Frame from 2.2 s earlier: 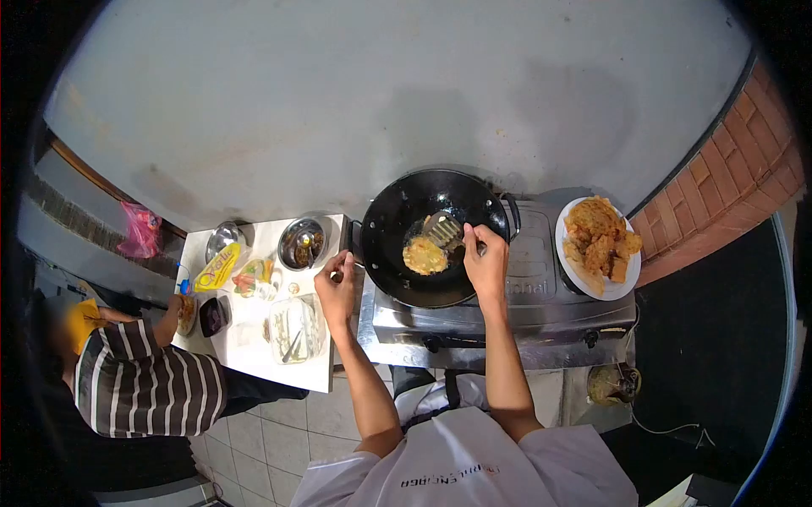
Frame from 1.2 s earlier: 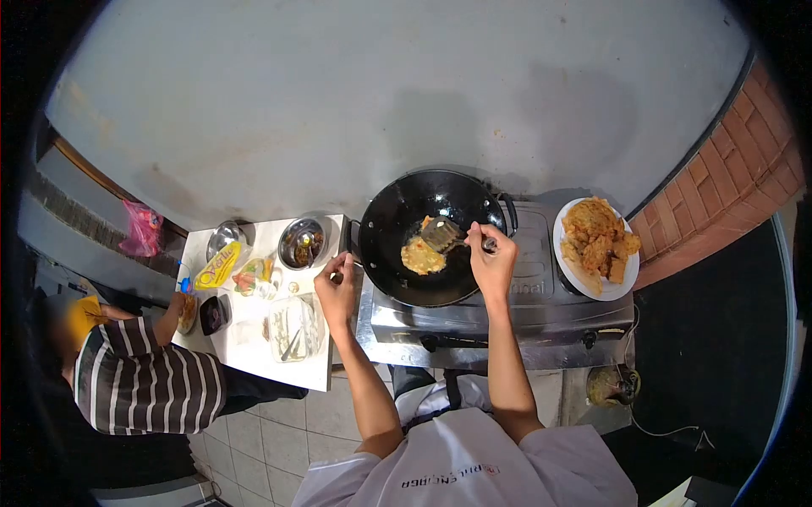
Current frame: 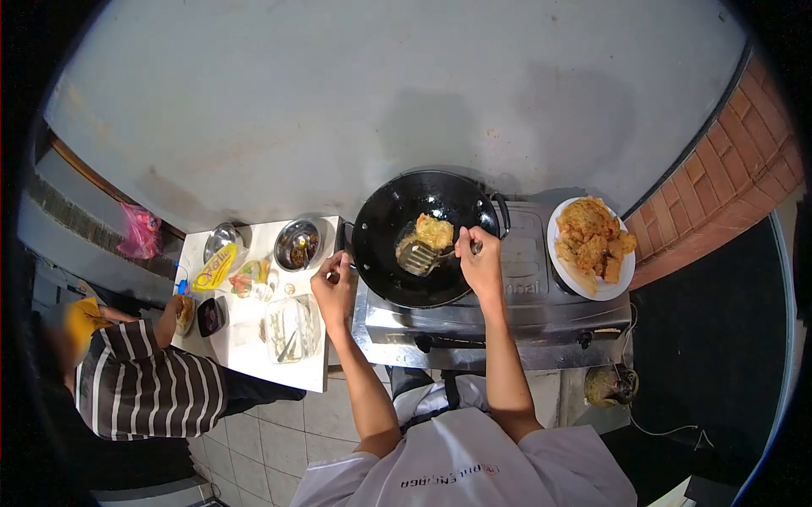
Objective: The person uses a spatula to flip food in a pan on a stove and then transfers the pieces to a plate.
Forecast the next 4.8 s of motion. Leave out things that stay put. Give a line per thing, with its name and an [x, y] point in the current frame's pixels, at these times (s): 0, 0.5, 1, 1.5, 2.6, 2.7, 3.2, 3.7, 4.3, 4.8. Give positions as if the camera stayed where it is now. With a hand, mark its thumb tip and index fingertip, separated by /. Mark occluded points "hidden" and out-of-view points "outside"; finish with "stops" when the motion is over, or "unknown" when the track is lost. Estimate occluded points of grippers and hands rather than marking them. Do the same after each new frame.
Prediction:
slotted metal spatula: [426, 257] [430, 245] [435, 255] [432, 253] [444, 241] [450, 240] [448, 236] [446, 237] [451, 235] [454, 229]
left hand: [347, 255]/[343, 253] [332, 245]/[326, 242] [338, 241]/[332, 240] stops

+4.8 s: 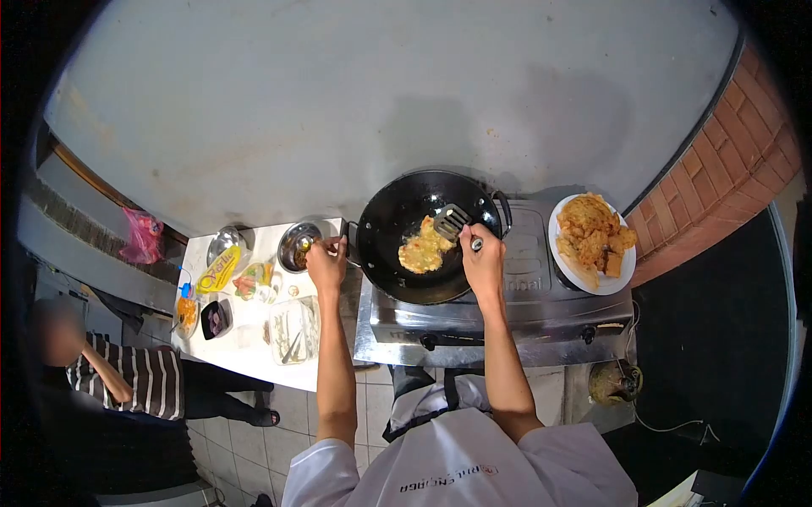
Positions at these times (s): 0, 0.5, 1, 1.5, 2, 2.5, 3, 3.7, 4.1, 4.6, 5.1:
slotted metal spatula: [457, 226] [455, 225] [453, 232] [451, 237] [447, 237] [444, 241] [432, 258] [424, 258] [426, 255] [426, 249] [421, 261]
right hand: [465, 226]/[470, 236] [462, 227]/[467, 237] [467, 229]/[471, 241] [467, 232]/[469, 243] [464, 229]/[466, 241] [463, 237]/[465, 251] [456, 251]/[455, 266] [446, 251]/[448, 263] [451, 237]/[448, 246] [460, 245]/[452, 256] [452, 253]/[444, 267]

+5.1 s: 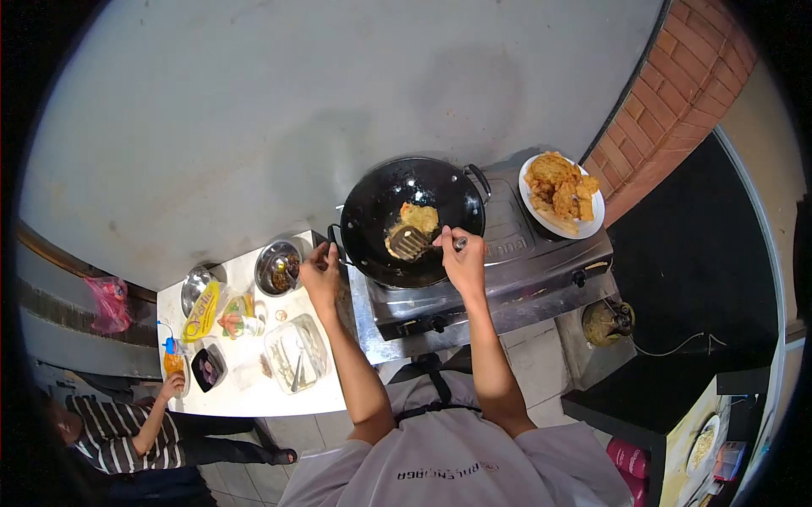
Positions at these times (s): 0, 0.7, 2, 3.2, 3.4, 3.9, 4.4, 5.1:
slotted metal spatula: [417, 243] [418, 241] [441, 207] [442, 210] [441, 213] [429, 217] [426, 217] [404, 217]
smaller fritter: [420, 217] [420, 217] [420, 217] [404, 217] [402, 218] [394, 219] [393, 220] [382, 222]
right hand: [446, 228]/[441, 244] [445, 226]/[445, 242] [454, 197]/[462, 208] [444, 187]/[454, 195] [448, 187]/[456, 196] [454, 196]/[451, 209] [450, 191]/[449, 206] [417, 172]/[425, 191]

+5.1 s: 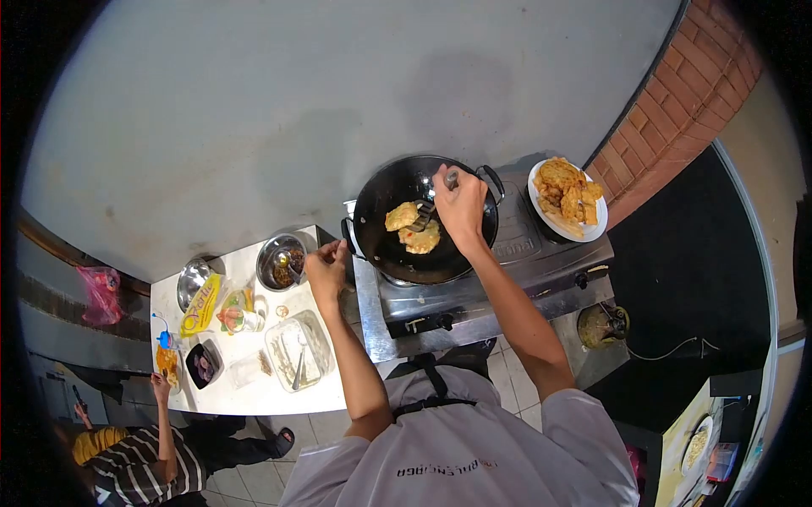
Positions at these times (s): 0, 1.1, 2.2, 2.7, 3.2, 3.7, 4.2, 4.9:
slotted metal spatula: [425, 213] [420, 216] [427, 216] [413, 216] [430, 182] [403, 211] [414, 219] [421, 202]
smaller fritter: [401, 217] [397, 214] [412, 214] [414, 204] [413, 208] [402, 226] [403, 222] [411, 215]
right hand: [441, 168]/[447, 187] [446, 190]/[448, 206] [445, 219]/[447, 215] [427, 229]/[425, 224] [441, 195]/[440, 190] [423, 228]/[419, 223] [433, 240]/[428, 235] [439, 228]/[433, 219]

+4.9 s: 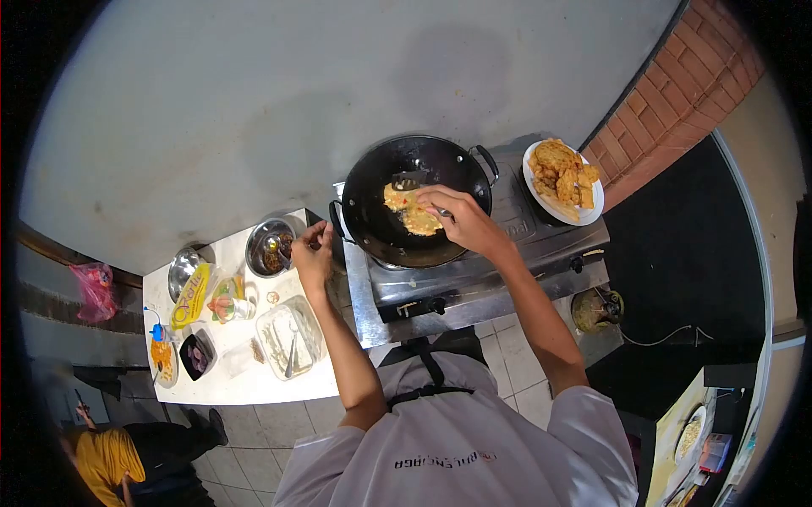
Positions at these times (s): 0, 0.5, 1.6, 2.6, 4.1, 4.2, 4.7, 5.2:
slotted metal spatula: [411, 184] [414, 186] [454, 188] [423, 199] [436, 192] [439, 194] [432, 213] [427, 211]
larger round fritter: [422, 219] [425, 214] [432, 214] [388, 210] [406, 218] stops
smaller fritter: [401, 196] [400, 195] [409, 190] [431, 209] [445, 206] [445, 206] [430, 195] [428, 199]
left hand: [329, 225]/[323, 223] [337, 228]/[326, 225] [347, 245]/[329, 242] [343, 245]/[325, 238] [339, 250]/[322, 243] [342, 248]/[324, 241] [346, 243]/[327, 236] [347, 233]/[329, 229]
right hand: [430, 210]/[424, 201] [433, 199]/[429, 188] [449, 146]/[455, 146] [454, 168]/[453, 178] [470, 162]/[469, 171] [474, 165]/[472, 177] [456, 191]/[454, 200] [455, 187]/[450, 192]

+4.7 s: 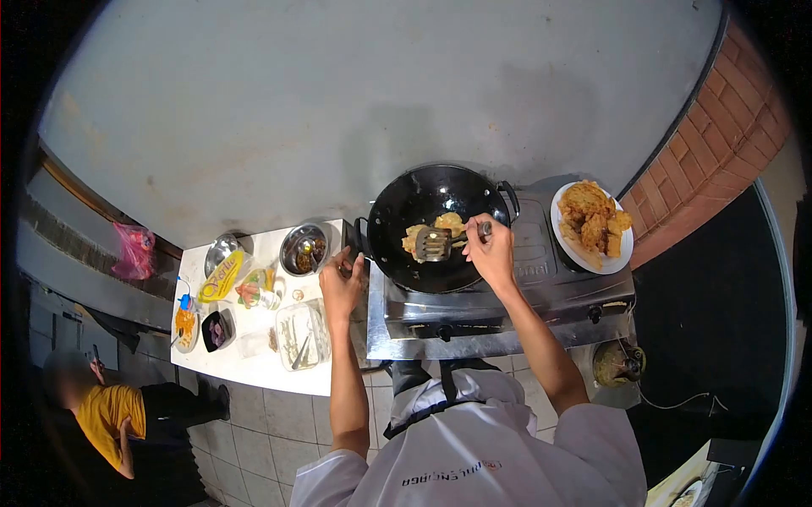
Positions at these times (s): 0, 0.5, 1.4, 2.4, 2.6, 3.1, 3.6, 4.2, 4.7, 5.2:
slotted metal spatula: [443, 242] [440, 239] [428, 265] [436, 263] [430, 272] [450, 283] [459, 284] [471, 245] [454, 252] [446, 250]
left hand: [362, 257]/[348, 248] [365, 248]/[351, 242] [345, 276]/[345, 269] [348, 321]/[348, 310] [337, 334]/[338, 322] [350, 339]/[352, 327] [363, 296]/[365, 285] [368, 248]/[358, 243] [369, 244]/[362, 241] [363, 235]/[355, 231]
right hand: [469, 223]/[467, 232] [470, 219]/[465, 224] [438, 270]/[441, 267] [451, 281]/[453, 272] [449, 289]/[451, 280] [468, 311]/[472, 298] [487, 319]/[488, 308] [495, 274]/[496, 264] [478, 265]/[477, 258] [468, 261]/[468, 253]

